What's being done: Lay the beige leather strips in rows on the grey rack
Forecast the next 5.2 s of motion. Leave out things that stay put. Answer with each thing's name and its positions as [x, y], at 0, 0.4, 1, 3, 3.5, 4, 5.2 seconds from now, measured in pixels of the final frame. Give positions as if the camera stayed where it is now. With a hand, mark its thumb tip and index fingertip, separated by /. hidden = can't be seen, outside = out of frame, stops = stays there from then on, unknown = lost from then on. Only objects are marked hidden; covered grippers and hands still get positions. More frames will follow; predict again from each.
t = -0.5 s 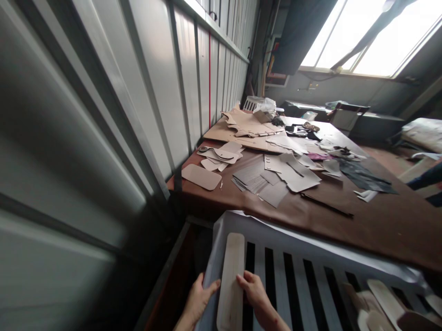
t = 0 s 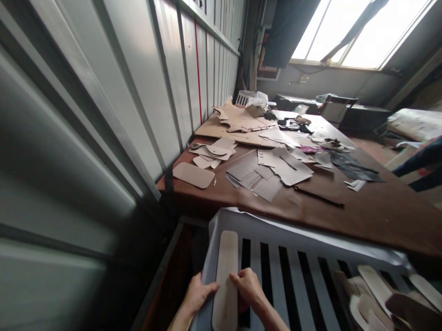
beige leather strip: [226, 280] [225, 280] [225, 278] hidden [239, 259] stops
beige leather strip: [413, 311] [413, 311] [413, 311] [413, 311] outside outside [276, 279]
grey slatted rack: [304, 285] [315, 311] stops
right hand: [233, 274]/[235, 284] [232, 274]/[231, 289] [231, 273]/[233, 289] [248, 320]/[254, 323] outside outside [273, 264]/[275, 268]

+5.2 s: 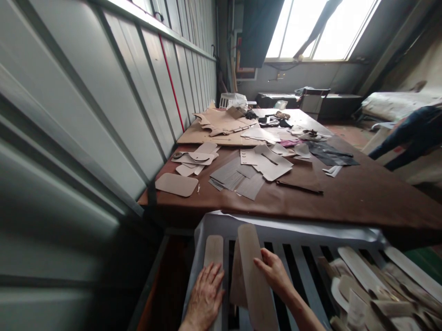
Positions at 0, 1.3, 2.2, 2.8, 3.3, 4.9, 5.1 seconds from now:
beige leather strip: [256, 276] [234, 282] [257, 265] stops
beige leather strip: hidden hidden outside outside [285, 288] [272, 273] [272, 273]
right hand: [254, 261]/[257, 265] [238, 270]/[238, 272] outside unknown

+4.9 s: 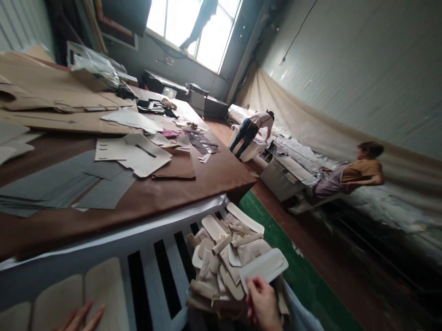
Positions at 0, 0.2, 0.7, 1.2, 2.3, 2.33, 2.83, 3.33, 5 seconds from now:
beige leather strip: [264, 268] [265, 272] [217, 281] [155, 293] [144, 298] [146, 298] [144, 297] [143, 287] [143, 287]
beige leather strip: hidden hidden hidden [253, 261] [253, 261] [253, 261] [253, 261] [256, 260] [262, 248]
right hand: [244, 278]/[248, 293] [267, 274]/[271, 284] unknown

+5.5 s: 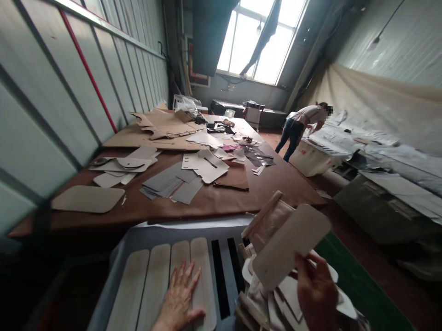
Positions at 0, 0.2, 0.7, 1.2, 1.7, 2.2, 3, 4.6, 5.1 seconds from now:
beige leather strip: [291, 246] [237, 274] [229, 275] [223, 275] [223, 275] [221, 279] [216, 286] stops
beige leather strip: hidden [299, 281] [299, 281] [299, 281] [299, 281] [299, 281] [302, 294] outside outside
grey slatted rack: [221, 290] [221, 290] [221, 290] [221, 290] [221, 290] [221, 290] [221, 290] outside outside
left hand: [200, 313]/[200, 270] [201, 315]/[201, 270] [208, 298]/[206, 269] [218, 292]/[212, 269] [214, 293]/[216, 267] [213, 292]/[216, 268] [215, 294]/[218, 273] outside outside
right hand: [296, 258]/[302, 257] [246, 267]/[243, 274] [239, 275]/[236, 276] [228, 263]/[230, 263] [228, 262]/[228, 263] unknown

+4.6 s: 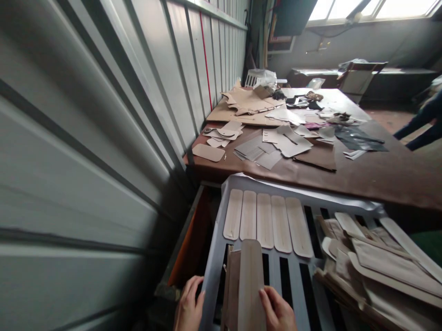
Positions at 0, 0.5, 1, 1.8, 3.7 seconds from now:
beige leather strip: [251, 287] [253, 284] [294, 319] outside outside
left hand: [201, 291]/[203, 280] [210, 266]/[210, 259] [216, 257]/[215, 267] [213, 254]/[211, 267] unknown
right hand: [261, 292]/[258, 301] [267, 296]/[264, 305] outside outside [432, 264]/[419, 268]

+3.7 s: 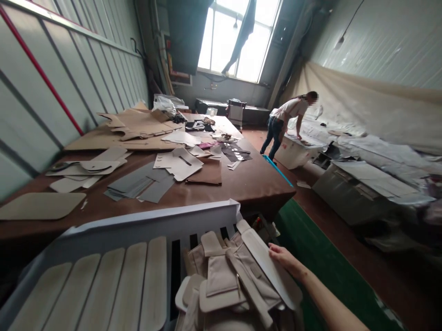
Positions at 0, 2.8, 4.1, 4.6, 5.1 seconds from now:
beige leather strip: [271, 265] [191, 277] [188, 265] [180, 271] [179, 277]
right hand: [268, 252]/[267, 255] [195, 262]/[203, 271] [193, 251]/[197, 262] [186, 262]/[189, 272] [185, 261]/[187, 270]

